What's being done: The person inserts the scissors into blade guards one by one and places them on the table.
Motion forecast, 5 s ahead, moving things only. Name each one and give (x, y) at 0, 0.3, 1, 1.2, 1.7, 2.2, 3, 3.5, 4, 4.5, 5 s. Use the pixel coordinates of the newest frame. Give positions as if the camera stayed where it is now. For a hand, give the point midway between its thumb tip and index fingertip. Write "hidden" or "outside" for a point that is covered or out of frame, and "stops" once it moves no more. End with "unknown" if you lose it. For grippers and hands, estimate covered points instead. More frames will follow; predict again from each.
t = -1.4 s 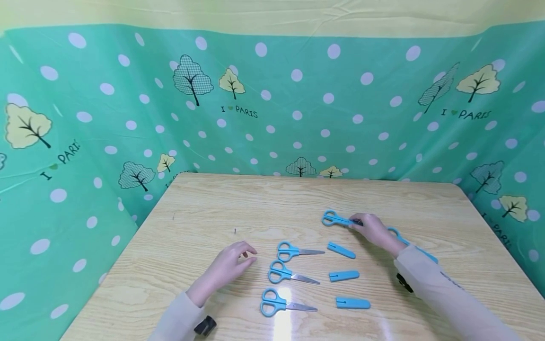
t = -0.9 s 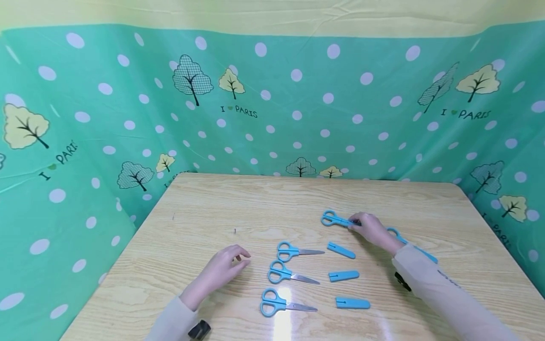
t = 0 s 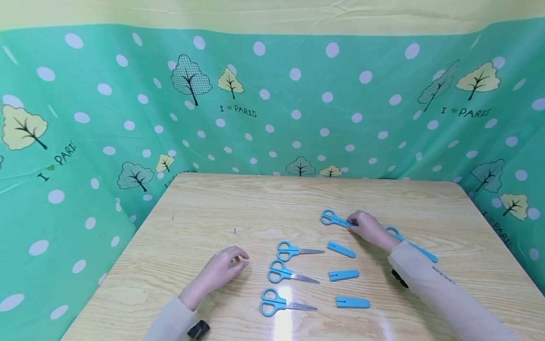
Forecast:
left hand: (244, 264) (247, 261) (260, 255) (264, 254) (275, 251) (280, 250) (285, 253) (284, 252) (285, 252) (284, 251) (281, 247)
right hand: (346, 226) (346, 227) (348, 237) (348, 239) (344, 244) (340, 248) stops

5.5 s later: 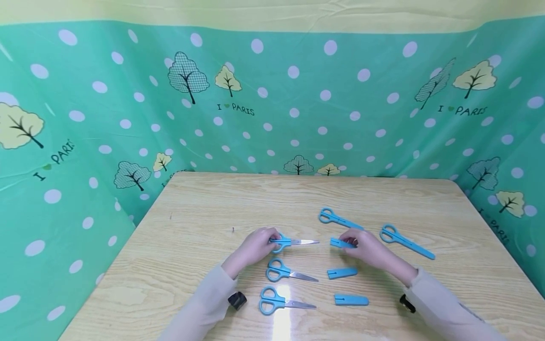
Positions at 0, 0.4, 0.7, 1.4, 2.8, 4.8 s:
blue-handled scissors: (294, 242) (294, 244) (295, 247) (296, 251) (304, 257) (308, 261)
blue blade guard: (343, 244) (345, 247) (347, 249) (348, 255) (338, 260) (331, 263)
left hand: (278, 244) (277, 247) (276, 250) (277, 256) (286, 259) (290, 262)
right hand: (339, 247) (339, 251) (340, 253) (342, 260) (332, 265) (327, 268)

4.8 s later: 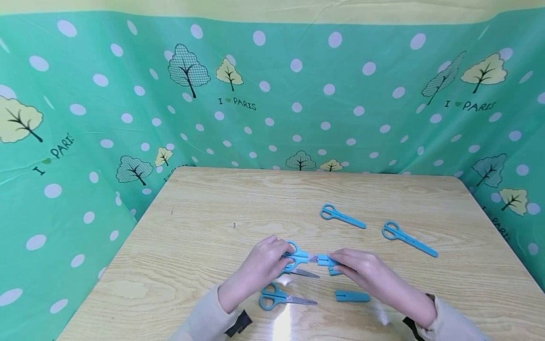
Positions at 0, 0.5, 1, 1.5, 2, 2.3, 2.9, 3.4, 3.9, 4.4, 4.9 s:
blue-handled scissors: (309, 259) (304, 258) (311, 258) (312, 259) (313, 256) (318, 251) (327, 241) (332, 237) stops
blue blade guard: (333, 261) (328, 260) (329, 261) (331, 262) (332, 260) (336, 255) (343, 244) (346, 239) stops
left hand: (291, 260) (288, 260) (297, 261) (298, 261) (300, 259) (299, 258) (283, 258) (272, 258) (264, 261) (257, 264) (253, 266)
right hand: (328, 266) (324, 266) (319, 265) (320, 265) (322, 262) (327, 257) (334, 246) (339, 241) stops

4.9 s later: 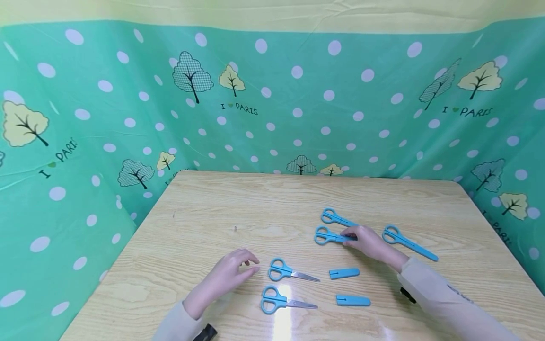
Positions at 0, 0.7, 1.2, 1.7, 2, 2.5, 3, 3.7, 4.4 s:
left hand: (255, 269) (258, 271) (263, 270) (269, 267) (271, 268) (275, 269) (276, 271) stops
right hand: (340, 241) (341, 243) (342, 244) (342, 252) (341, 257) (340, 265) (339, 270) (339, 273) (339, 277)

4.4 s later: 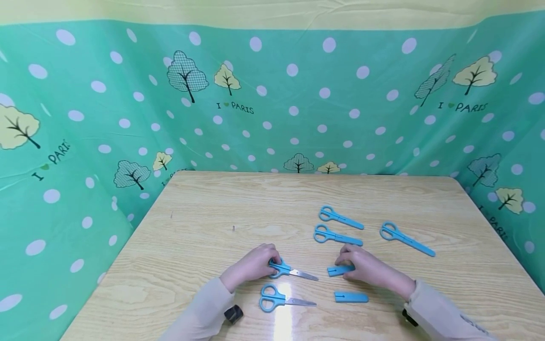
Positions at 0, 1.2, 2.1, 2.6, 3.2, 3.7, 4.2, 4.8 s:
blue-handled scissors: (291, 271) (291, 269) (293, 262) (295, 260) (298, 261) (299, 262) (301, 263) (306, 265)
blue blade guard: (341, 270) (342, 267) (347, 261) (350, 263) (349, 264) (346, 265) (340, 265) (336, 267)
left hand: (277, 272) (275, 270) (276, 265) (276, 263) (280, 265) (281, 266) (283, 267) (288, 269)
right hand: (337, 274) (339, 271) (344, 265) (346, 268) (344, 268) (341, 269) (337, 269) (330, 271)

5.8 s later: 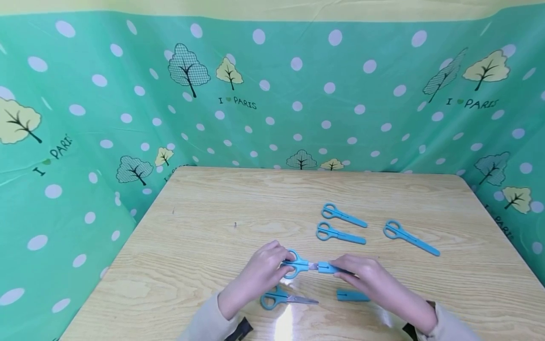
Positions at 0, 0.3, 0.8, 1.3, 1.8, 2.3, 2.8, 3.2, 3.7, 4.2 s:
blue-handled scissors: (310, 265) (309, 266) (312, 264) (312, 264) (316, 263) (330, 261) (351, 258) (368, 258) (386, 257) (397, 255)
blue blade guard: (336, 269) (335, 269) (331, 267) (331, 266) (334, 266) (350, 264) (371, 263) (389, 263) (407, 263) (418, 262)
left hand: (292, 268) (292, 268) (297, 268) (298, 266) (301, 267) (295, 265) (285, 266) (277, 267) (270, 268) (261, 268)
right hand: (330, 273) (329, 273) (322, 271) (324, 269) (328, 269) (341, 267) (362, 264) (380, 266) (399, 264) (409, 263)

